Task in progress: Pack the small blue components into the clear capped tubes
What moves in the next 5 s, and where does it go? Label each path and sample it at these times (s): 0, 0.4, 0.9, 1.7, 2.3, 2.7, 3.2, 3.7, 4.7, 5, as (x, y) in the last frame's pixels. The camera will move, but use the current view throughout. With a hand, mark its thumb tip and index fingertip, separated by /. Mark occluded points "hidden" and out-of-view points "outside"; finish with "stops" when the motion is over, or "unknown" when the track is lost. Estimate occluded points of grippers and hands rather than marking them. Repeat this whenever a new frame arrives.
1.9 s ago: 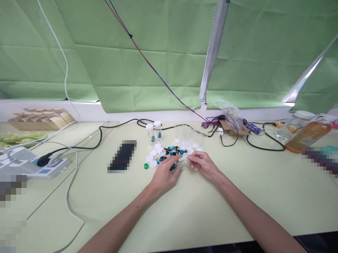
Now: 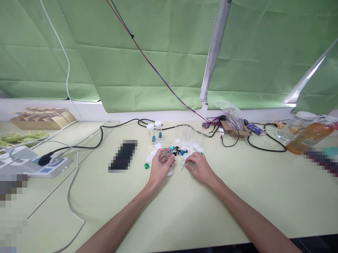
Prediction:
clear tube with blue component: (165, 156) (165, 156) (165, 156) (166, 155) (167, 156) (171, 159) (174, 161) (178, 163) stops
left hand: (176, 154)/(170, 151) (176, 155)/(170, 151) (176, 155)/(170, 152) (175, 155)/(170, 152) (177, 157)/(172, 152) (178, 158)/(174, 153) (178, 163)/(178, 155) (181, 166)/(183, 157) stops
right hand: (187, 165)/(185, 164) (187, 165)/(187, 167) (187, 164)/(187, 166) (189, 161)/(188, 164) (190, 153)/(191, 152) (191, 154)/(187, 154) (196, 148)/(192, 150) (196, 149)/(194, 154) (191, 154)/(189, 158) (191, 154)/(188, 158)

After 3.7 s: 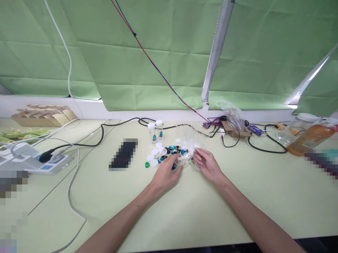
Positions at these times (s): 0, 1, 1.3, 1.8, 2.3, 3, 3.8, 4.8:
clear tube with blue component: (178, 162) (179, 163) (179, 163) (179, 162) (183, 164) (184, 164) (184, 162) (188, 158)
left hand: (181, 166)/(183, 156) (182, 167)/(185, 157) (183, 167)/(184, 157) (183, 164)/(181, 154) (188, 168)/(185, 154) (154, 154)/(154, 152) (157, 153)/(158, 153) (160, 142)/(166, 153)
right hand: (196, 148)/(194, 154) (191, 153)/(190, 157) (191, 154)/(188, 157) (189, 156)/(188, 150) (186, 161)/(185, 157) (186, 161)/(186, 156) (182, 167)/(180, 161) (185, 160)/(183, 156)

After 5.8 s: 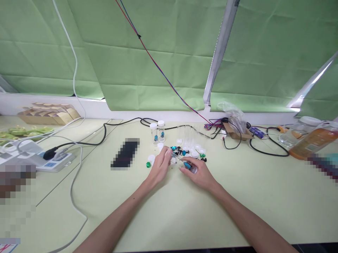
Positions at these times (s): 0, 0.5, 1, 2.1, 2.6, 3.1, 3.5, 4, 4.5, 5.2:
right hand: (182, 169)/(180, 161) (181, 170)/(179, 161) (180, 171)/(179, 162) (180, 172)/(178, 164) (181, 172)/(178, 164) (180, 174)/(177, 165) (180, 174)/(177, 166) (180, 175)/(178, 168) (180, 176)/(178, 170) (179, 174)/(177, 166)

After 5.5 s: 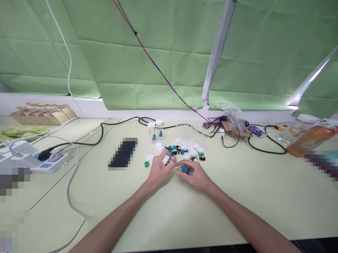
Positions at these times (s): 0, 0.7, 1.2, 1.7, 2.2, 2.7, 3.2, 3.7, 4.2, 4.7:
clear tube with blue component: (184, 169) (184, 169) (184, 168) (182, 169) (195, 153) (173, 131) (164, 133) stops
white tube cap: (165, 160) (165, 160) (166, 158) (173, 159) (201, 142) (174, 120) (164, 124) stops
left hand: (176, 157)/(171, 162) (172, 156)/(169, 163) (174, 155)/(171, 161) (181, 163)/(178, 153) (187, 170)/(180, 179) (189, 175)/(180, 181) stops
right hand: (177, 173)/(175, 166) (176, 174)/(175, 168) (177, 173)/(176, 166) (178, 171)/(176, 163) (191, 151)/(195, 147) (169, 131)/(173, 117) (163, 133)/(164, 123) (163, 132)/(165, 121) (163, 129)/(163, 122) (182, 131)/(179, 128)

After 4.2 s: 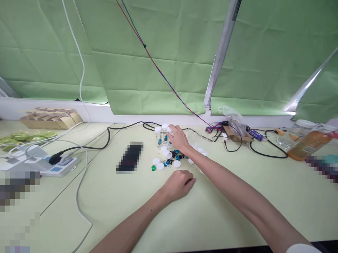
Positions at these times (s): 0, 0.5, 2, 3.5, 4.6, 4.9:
empty clear tube: hidden (190, 138) (166, 148) (154, 152) stops
left hand: (194, 179)/(186, 186) (193, 179)/(187, 187) (191, 180)/(188, 187) (191, 180)/(189, 188) (195, 193)/(190, 197) (195, 192)/(190, 197)
right hand: (168, 133)/(168, 126) (187, 135)/(185, 132) (170, 141)/(168, 143) (160, 138)/(157, 140) (161, 153)/(159, 154) (161, 153)/(160, 155)

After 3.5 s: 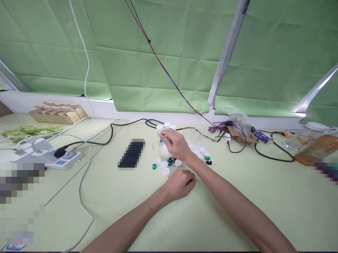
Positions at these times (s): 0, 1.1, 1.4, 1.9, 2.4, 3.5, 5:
round green component: (154, 167) (154, 167) (154, 167) (154, 167) (154, 167) (154, 166) (176, 172)
left hand: (192, 179)/(189, 187) (195, 192)/(190, 196) (195, 192)/(190, 196) (195, 191)/(190, 195) (196, 191)/(189, 194) (195, 192)/(195, 195) unknown
right hand: (162, 136)/(159, 137) (162, 151)/(160, 152) (162, 151)/(161, 152) (163, 150)/(161, 151) (164, 150)/(164, 151) (157, 167)/(159, 170) (140, 206)/(154, 200)

